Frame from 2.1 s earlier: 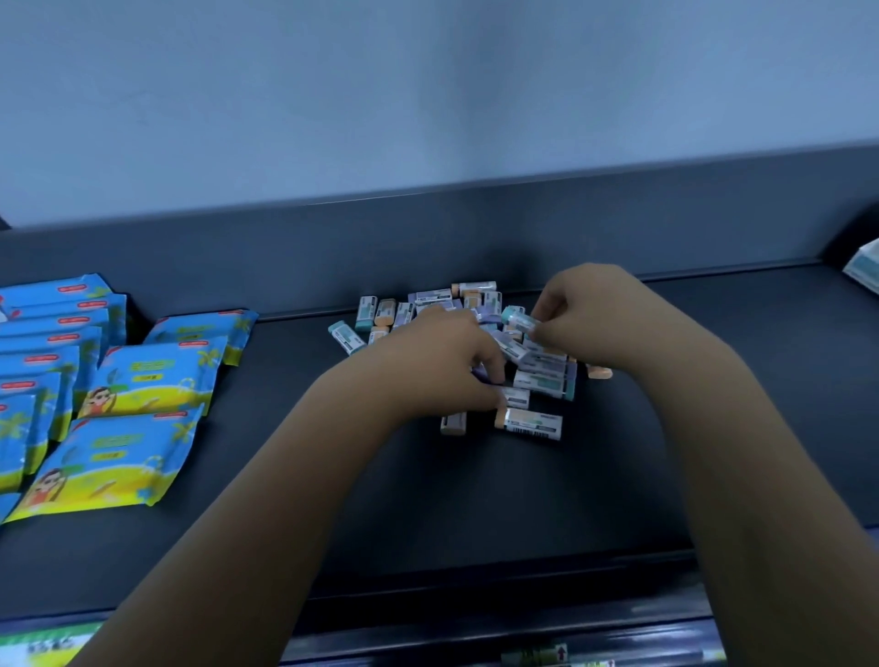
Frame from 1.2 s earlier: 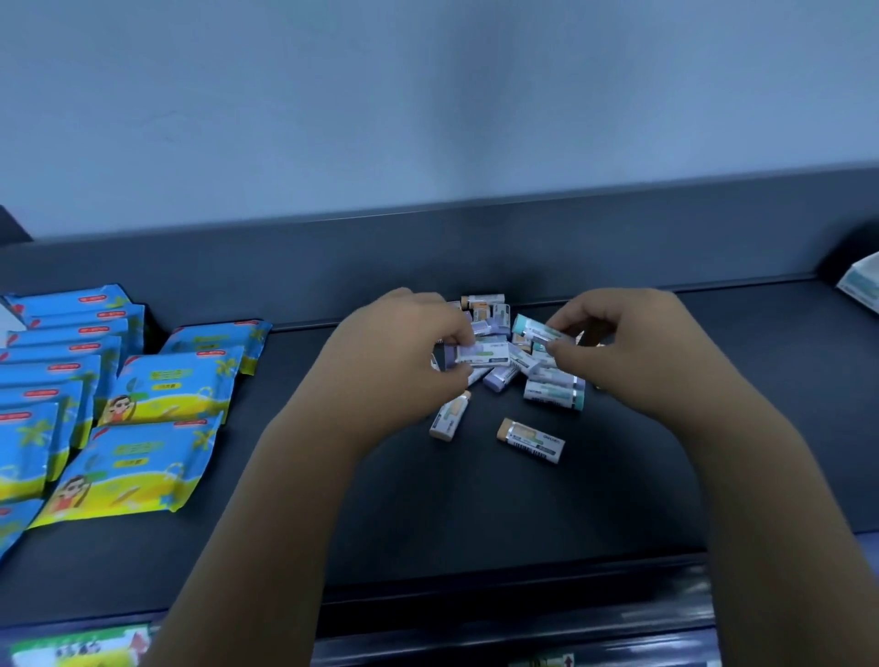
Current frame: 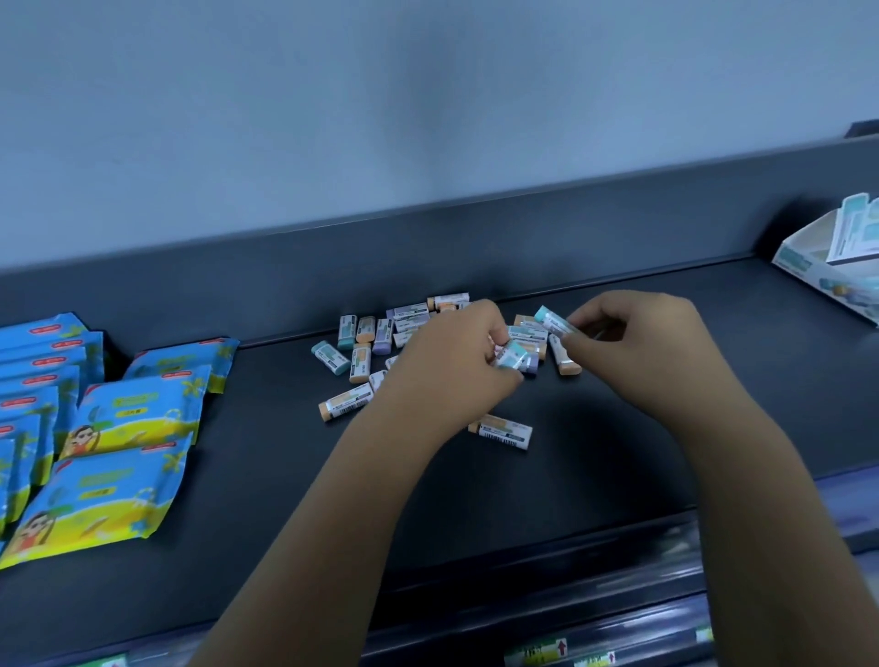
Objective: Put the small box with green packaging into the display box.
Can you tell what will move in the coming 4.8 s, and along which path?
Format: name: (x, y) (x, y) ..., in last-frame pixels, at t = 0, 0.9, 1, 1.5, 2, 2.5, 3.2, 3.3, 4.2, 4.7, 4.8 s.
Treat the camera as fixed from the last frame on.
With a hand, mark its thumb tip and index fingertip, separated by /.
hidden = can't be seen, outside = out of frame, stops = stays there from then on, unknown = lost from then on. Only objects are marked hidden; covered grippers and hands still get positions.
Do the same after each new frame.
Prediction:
green-ended eraser box: (556, 323) (794, 288) (813, 285) outside outside outside outside hidden hidden hidden hidden
green-ended eraser box: (512, 358) (758, 296) (785, 286) outside outside outside outside outside outside outside outside
left hand: (520, 371)/(510, 343) (757, 310)/(759, 289) (782, 294)/(788, 283) outside outside outside outside outside outside outside outside
right hand: (573, 338)/(569, 338) (802, 297)/(803, 296) (826, 294)/(822, 294) outside outside outside outside outside outside outside outside

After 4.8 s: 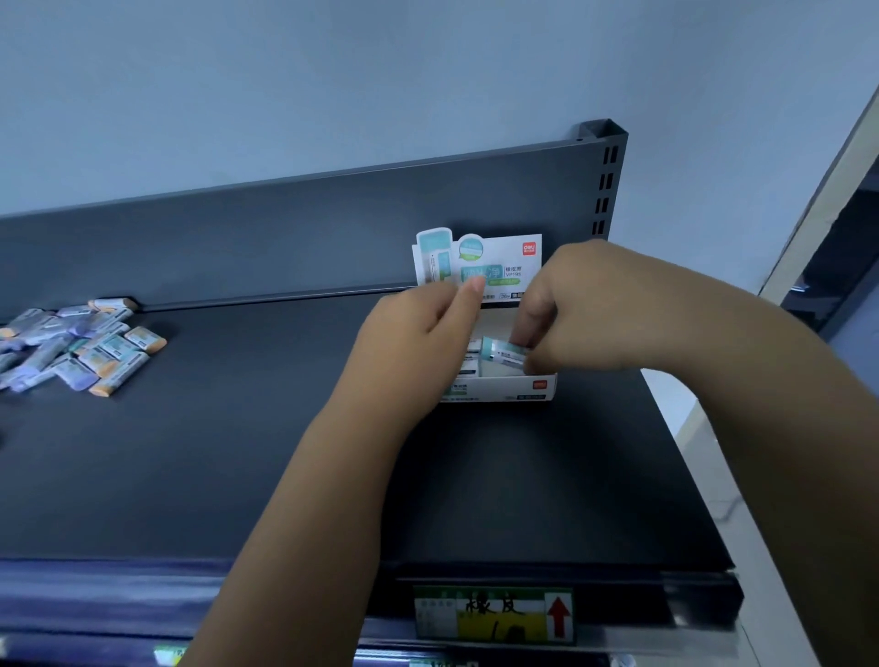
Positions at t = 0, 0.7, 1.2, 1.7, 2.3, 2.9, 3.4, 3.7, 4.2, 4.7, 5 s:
green-ended eraser box: (505, 353) (497, 374) stops
left hand: (475, 278)/(470, 333) (470, 329)/(490, 328) (434, 344)/(484, 334) (426, 338)/(478, 306) (422, 298)/(453, 304) (226, 333)/(254, 324) (47, 364)/(123, 354) (47, 373)/(73, 385) outside outside outside
right hand: (532, 356)/(506, 351) (511, 367)/(487, 373) (503, 364)/(518, 375) (505, 361)/(506, 364) (514, 312)/(514, 319) (217, 339)/(253, 277) (50, 359)/(89, 317) (52, 370)/(75, 364) outside outside outside

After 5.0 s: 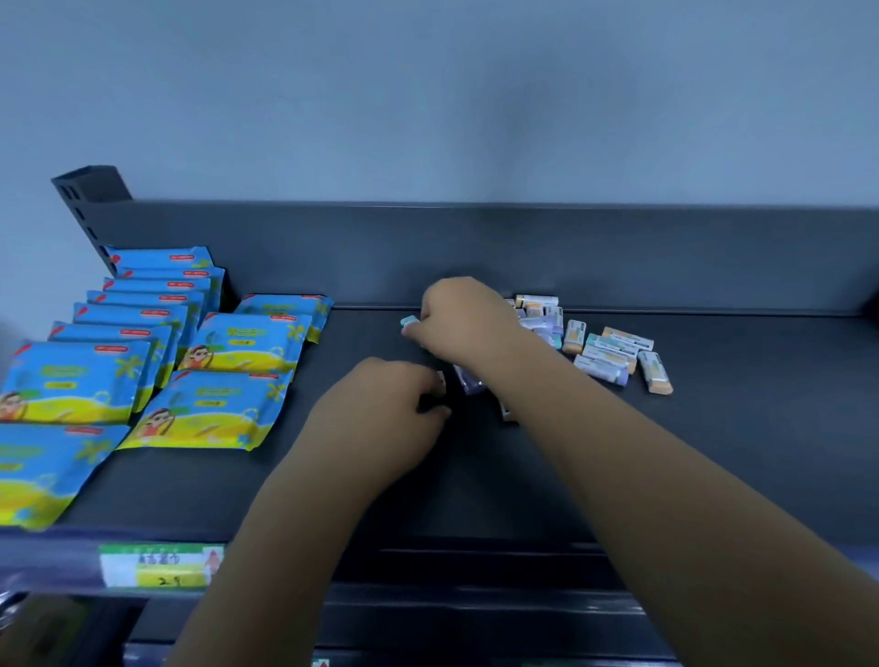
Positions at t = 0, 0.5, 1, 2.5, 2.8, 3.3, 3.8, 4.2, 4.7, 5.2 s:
green-ended eraser box: (411, 323) (461, 288) (514, 336) outside outside outside outside outside outside outside
green-ended eraser box: (434, 311) (434, 311) hidden (831, 346) outside outside outside outside outside outside
left hand: (450, 406)/(441, 395) (400, 313)/(414, 308) (447, 304)/(442, 315) (840, 353)/(856, 341) outside outside outside outside outside outside
right hand: (411, 326)/(446, 333) (473, 302)/(501, 310) (535, 343)/(550, 354) outside outside outside outside outside outside outside

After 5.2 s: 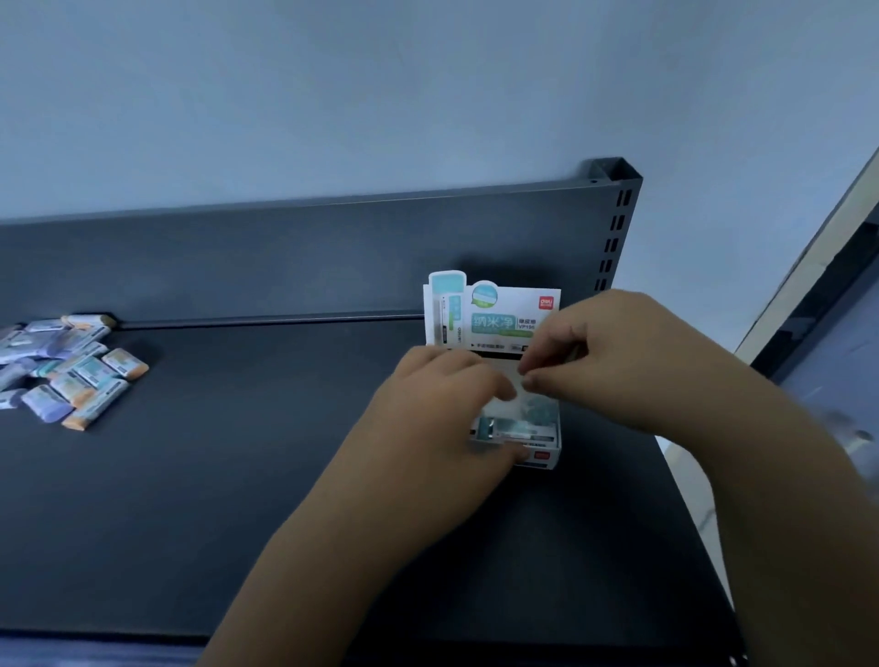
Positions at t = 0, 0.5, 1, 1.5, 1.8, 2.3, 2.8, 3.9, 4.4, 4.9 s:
green-ended eraser box: (540, 410) (538, 417) (538, 417) (498, 385) (504, 402) (495, 400) (496, 399) (532, 425) stops
left hand: (525, 449)/(516, 396) (514, 451)/(512, 425) (511, 453)/(494, 447) (491, 455)/(491, 451) (468, 442)/(500, 428) (468, 441)/(491, 433) (470, 442)/(494, 433) (475, 444)/(490, 432) (471, 448)/(509, 426) (476, 452)/(513, 394)
right hand: (524, 378)/(517, 376) (504, 399)/(502, 384) (517, 402)/(530, 376) (515, 371)/(496, 379) (526, 385)/(514, 386) (500, 394)/(480, 386) (500, 397)/(495, 391) (510, 367)/(484, 378) (527, 384)/(493, 387) (528, 377)/(498, 376)

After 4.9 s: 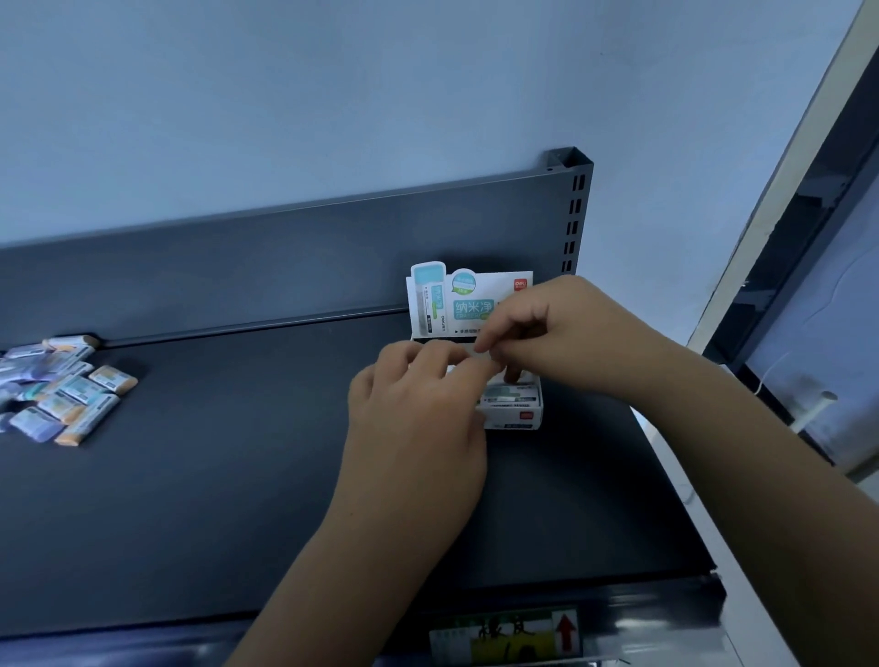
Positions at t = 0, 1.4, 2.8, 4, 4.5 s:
green-ended eraser box: (82, 389) hidden (98, 383) (3, 395) (13, 396)
left hand: (463, 424)/(493, 367) (66, 444)/(105, 409) outside outside outside
right hand: (506, 351)/(478, 352) (45, 422)/(81, 380) (68, 395)/(75, 388) outside outside

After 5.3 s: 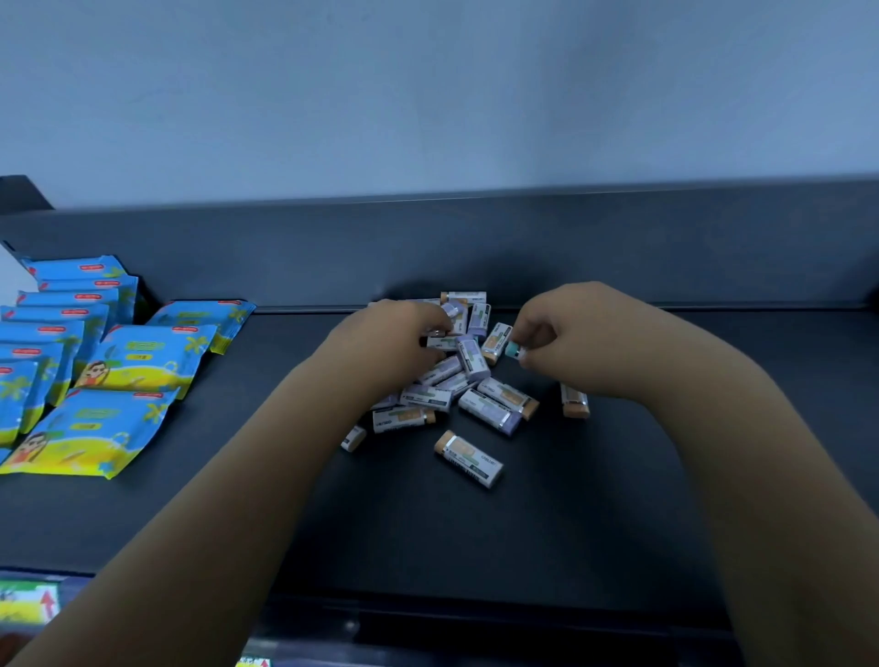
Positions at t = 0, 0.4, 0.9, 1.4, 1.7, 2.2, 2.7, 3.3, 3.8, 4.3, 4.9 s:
green-ended eraser box: (515, 352) (524, 349) (533, 336) (650, 368) (758, 374) (835, 390) outside outside outside outside outside
green-ended eraser box: (442, 342) (444, 352) (436, 318) (596, 328) (701, 354) (841, 389) outside outside outside outside outside
left hand: (437, 345)/(452, 324) (431, 358)/(426, 350) (439, 333)/(410, 325) (598, 329)/(571, 340) (704, 343)/(685, 333) (853, 368)/(828, 349) outside outside outside outside outside
right hand: (527, 348)/(509, 339) (535, 347)/(519, 338) (537, 344)/(530, 328) (653, 379)/(646, 369) (761, 385)/(749, 372) (840, 399)/(822, 387) outside outside outside outside outside

